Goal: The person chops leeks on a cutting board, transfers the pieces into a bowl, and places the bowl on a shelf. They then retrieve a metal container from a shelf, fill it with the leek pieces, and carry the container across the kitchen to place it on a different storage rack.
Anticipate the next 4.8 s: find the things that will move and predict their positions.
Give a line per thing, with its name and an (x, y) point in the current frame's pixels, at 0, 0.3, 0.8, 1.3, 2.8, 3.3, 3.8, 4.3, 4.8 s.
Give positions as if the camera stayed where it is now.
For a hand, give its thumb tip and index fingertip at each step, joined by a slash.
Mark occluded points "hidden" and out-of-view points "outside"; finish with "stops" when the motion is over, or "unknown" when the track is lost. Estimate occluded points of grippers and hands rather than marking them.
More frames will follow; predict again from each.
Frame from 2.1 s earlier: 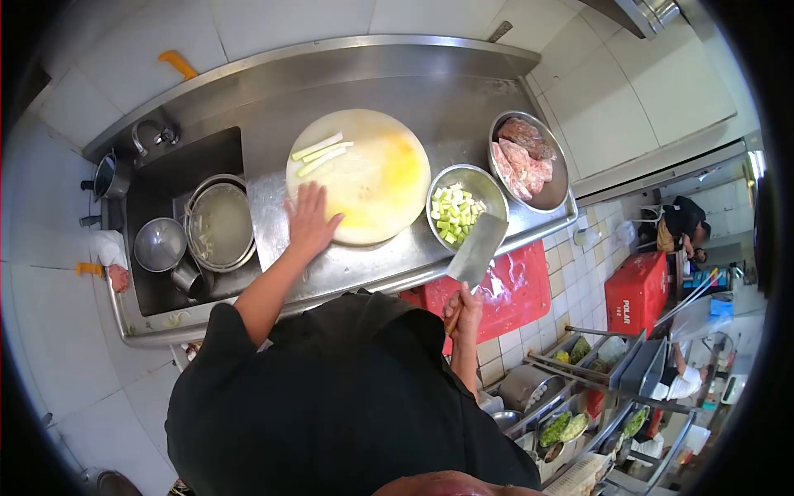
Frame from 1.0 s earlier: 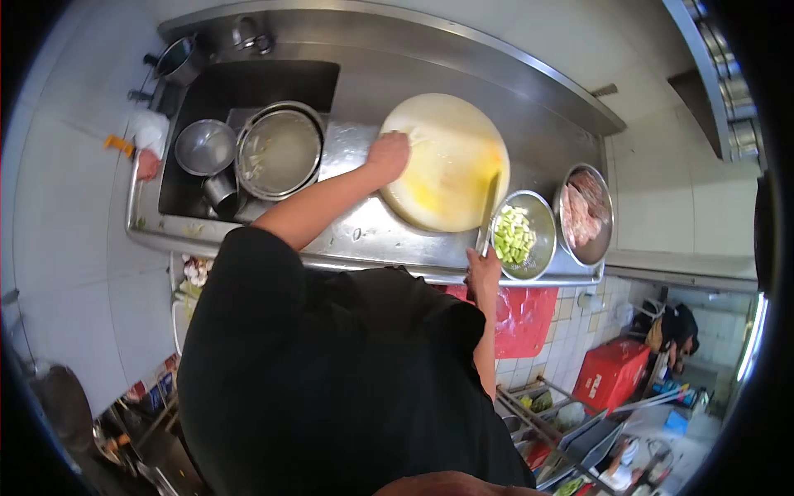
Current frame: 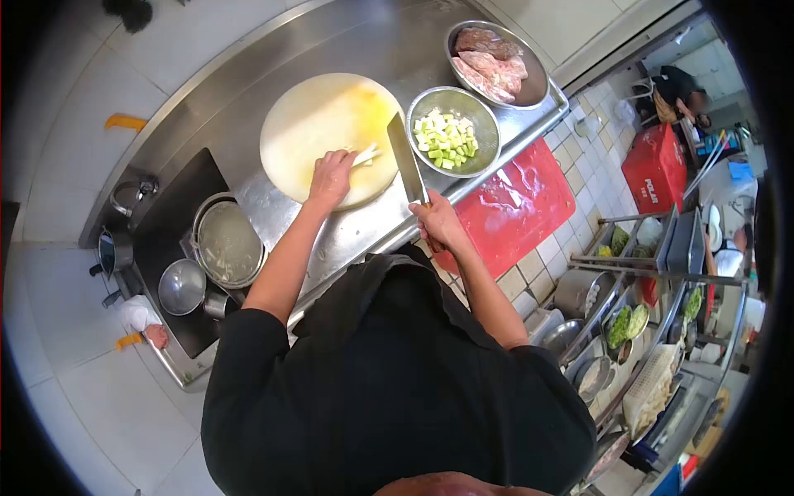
cleaver with wooden handle: (407, 161) (404, 161) (403, 161) (402, 161) (368, 181) (361, 168) (359, 186) (346, 172) (346, 178)
bunch of leek stalks: (361, 157) (357, 160) (350, 172) (343, 163) (351, 166) (345, 170) (342, 173) (337, 171) (330, 179)
left hand: (345, 168)/(354, 152) (338, 176)/(346, 158) (331, 184)/(341, 167) (329, 159)/(333, 143) (350, 176)/(352, 167) (340, 182)/(340, 176) (341, 183)/(341, 174) (341, 183)/(338, 172) (329, 191)/(328, 181)
right hand: (410, 205)/(413, 202) (410, 208)/(413, 199) (410, 210)/(415, 195) (409, 210)/(413, 196) (396, 215)/(398, 218) (387, 193)/(388, 204) (389, 220)/(392, 224) (372, 203)/(378, 205) (375, 209)/(378, 216)

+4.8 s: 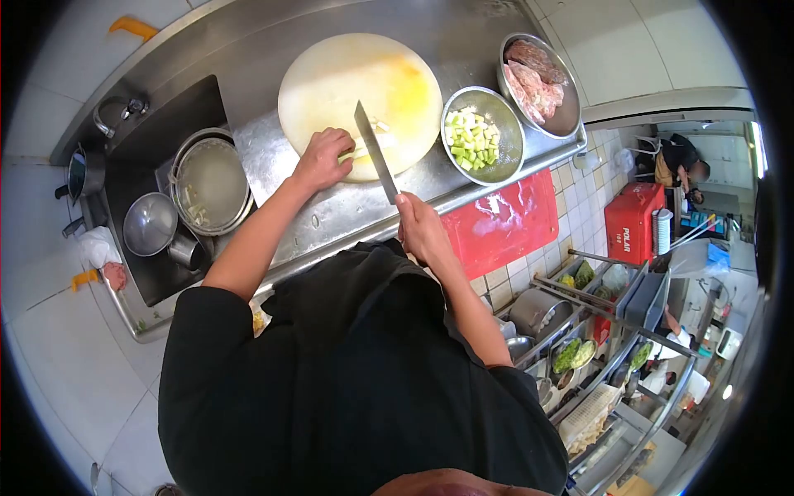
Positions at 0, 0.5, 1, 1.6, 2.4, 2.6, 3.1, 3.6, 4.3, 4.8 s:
cleaver with wooden handle: (376, 154) (365, 154) (364, 171) (397, 148) (383, 177) (438, 174) (480, 149) (350, 112) (350, 101) (362, 113)
bunch of leek stalks: (355, 149) (352, 149) (340, 155) (360, 142) (405, 137) (484, 137) hidden hidden hidden hidden
left hand: (348, 161)/(350, 149) (348, 161)/(350, 148) (338, 163)/(337, 154) (349, 146)/(342, 128) (408, 138)/(404, 126) (483, 136)/(481, 123) (397, 116)/(381, 85) (240, 171)/(228, 168) (233, 128)/(223, 97) (256, 131)/(254, 101)
right hand: (401, 197)/(396, 202) (386, 194)/(386, 198) (389, 214)/(384, 225) (428, 193)/(414, 219) (429, 195)/(421, 233) (490, 199)/(470, 227) (491, 196)/(482, 200) (392, 163)/(389, 143) (332, 141)/(317, 122) unknown

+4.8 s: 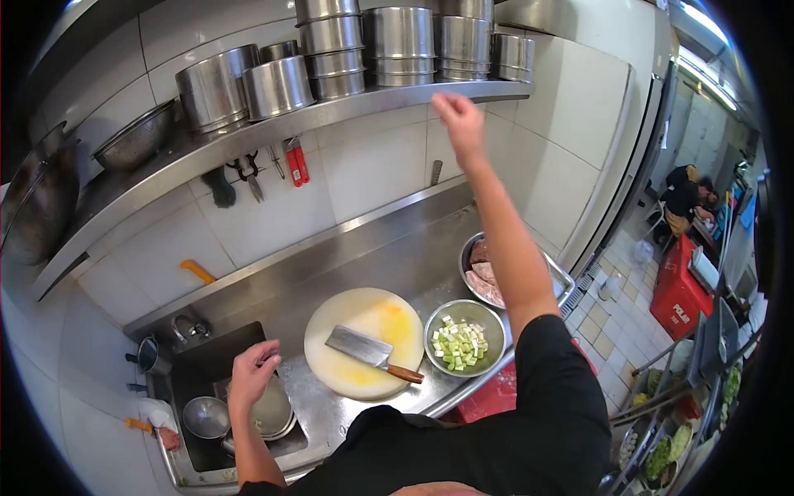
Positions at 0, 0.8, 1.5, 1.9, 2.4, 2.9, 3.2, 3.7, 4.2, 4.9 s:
small steel container: (511, 73) (511, 73) (511, 73) (511, 73) (511, 73) (511, 73) (511, 73) (511, 73) (515, 68) (469, 241)
small nested steel containers: (512, 53) (512, 53) (512, 53) (512, 53) (512, 53) (512, 53) (512, 53) (512, 53) (515, 61) (433, 239)
stack of large steel containers: (401, 46) (401, 40) (431, 42) (426, 38) (407, 45) (438, 46) (435, 39) (410, 47) (407, 55) hidden
left hand: (279, 360)/(277, 344) (423, 67)/(377, 56) (428, 71)/(400, 16) (433, 67)/(372, 33) (390, 78)/(341, 51) (425, 72)/(423, 7) (424, 75)/(390, 30) (416, 93)/(396, 60) (417, 97)/(398, 63) (418, 193)/(407, 171)
right hand: (434, 98)/(435, 99) (412, 67)/(425, 70) (447, 45)/(440, 53) (444, 50)/(441, 46) (406, 67)/(458, 59) (437, 52)/(444, 51) (413, 55)/(460, 48) (527, 76)/(525, 77) (526, 68)/(519, 72) (467, 237)/(453, 223)

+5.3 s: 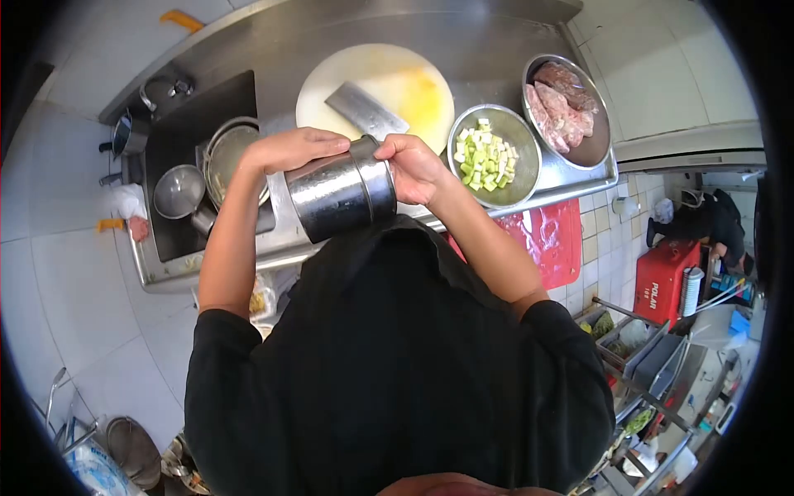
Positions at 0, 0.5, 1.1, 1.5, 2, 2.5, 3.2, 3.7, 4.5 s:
small steel container: (382, 177) (389, 172) (399, 161) (390, 178) (391, 181) (389, 178) (398, 185) (369, 189) (309, 214)
small nested steel containers: (333, 195) (333, 199) (330, 208) (333, 207) (339, 203) (336, 200) (349, 194) (331, 209) (572, 160)
left hand: (350, 144)/(345, 150) (338, 149)/(329, 168) (338, 155)/(320, 172) (334, 155)/(334, 164) (372, 191)/(374, 181) (368, 194)/(366, 188) (196, 217)/(192, 220) (348, 152)/(352, 146) (283, 200)/(291, 173)
right hand: (380, 150)/(350, 153) (398, 191)/(372, 173) (391, 183)/(386, 183) (380, 208)/(374, 187) (379, 206)/(374, 189) (376, 207)/(370, 194) (384, 202)/(378, 183) (375, 215)/(363, 203) (587, 205)/(596, 158)

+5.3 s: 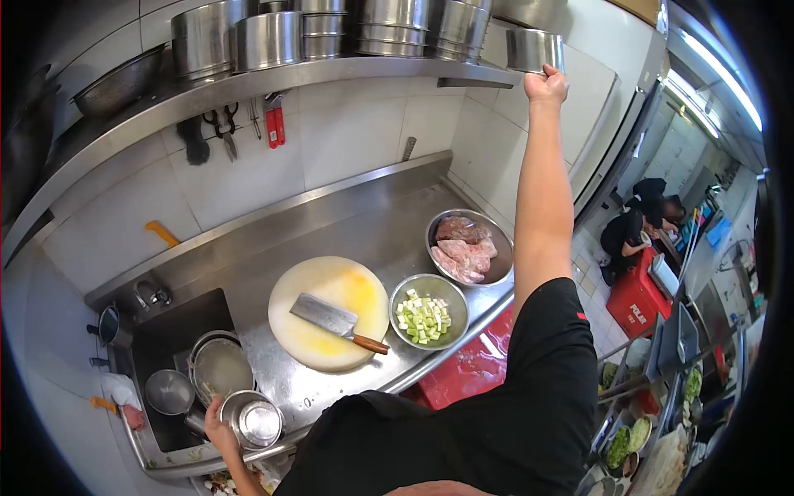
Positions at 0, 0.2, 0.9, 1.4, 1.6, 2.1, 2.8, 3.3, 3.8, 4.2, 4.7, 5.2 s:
perforated steel colander bowl: (428, 311) (428, 311) (428, 311) (428, 311) (428, 311) (429, 312) (447, 319) (427, 299) (331, 284) (308, 294) (303, 291) (402, 289)
small steel container: (252, 420) (256, 420) (266, 388) (291, 369) (306, 350) (311, 343) (311, 343) (311, 343) (311, 343) (311, 343) (311, 343) (309, 336)
small nested steel containers: (535, 51) (523, 50) (497, 45) hidden hidden hidden hidden hidden hidden hidden hidden hidden
left hand: (228, 423)/(219, 399) (230, 425)/(221, 402) (238, 392)/(233, 370) (265, 375)/(258, 352) (282, 357)/(280, 338) (257, 357)/(249, 351) (170, 469)/(166, 465) (212, 377)/(209, 371) (264, 309)/(277, 300) (255, 303)/(267, 296) (259, 307)/(262, 299) (294, 363)/(293, 342)
right hand: (546, 64)/(544, 57) (533, 61)/(532, 58) (504, 55)/(497, 51) (510, 96)/(504, 94) (475, 250)/(468, 252) (454, 336)/(452, 341) (459, 351)/(456, 346) (440, 344)/(438, 339) (357, 325)/(357, 315) (343, 316)/(345, 311) (349, 303)/(344, 297) (404, 333)/(405, 323)

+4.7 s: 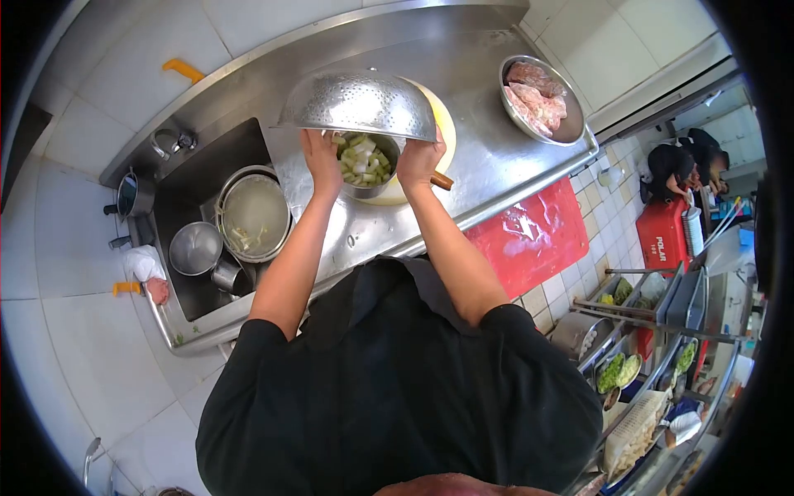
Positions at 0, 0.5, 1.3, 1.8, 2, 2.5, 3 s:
perforated steel colander bowl: (362, 107) (476, 120) (509, 168) (509, 168) (509, 168) (509, 168) hidden
small steel container: (366, 167) (364, 162) (383, 210) (527, 341) (542, 372) (583, 378) (615, 402)
left hand: (308, 124)/(310, 116) (346, 192)/(347, 167) (387, 250)/(377, 221) (512, 370)/(518, 358) (526, 393)/(536, 382) (582, 378)/(591, 372) (598, 337)/(597, 335)
right hand: (424, 122)/(418, 114) (478, 169)/(478, 158) (503, 307)/(497, 303) (536, 402)/(558, 384) (530, 415)/(541, 407) (581, 398)/(583, 404) (614, 409)/(612, 419)

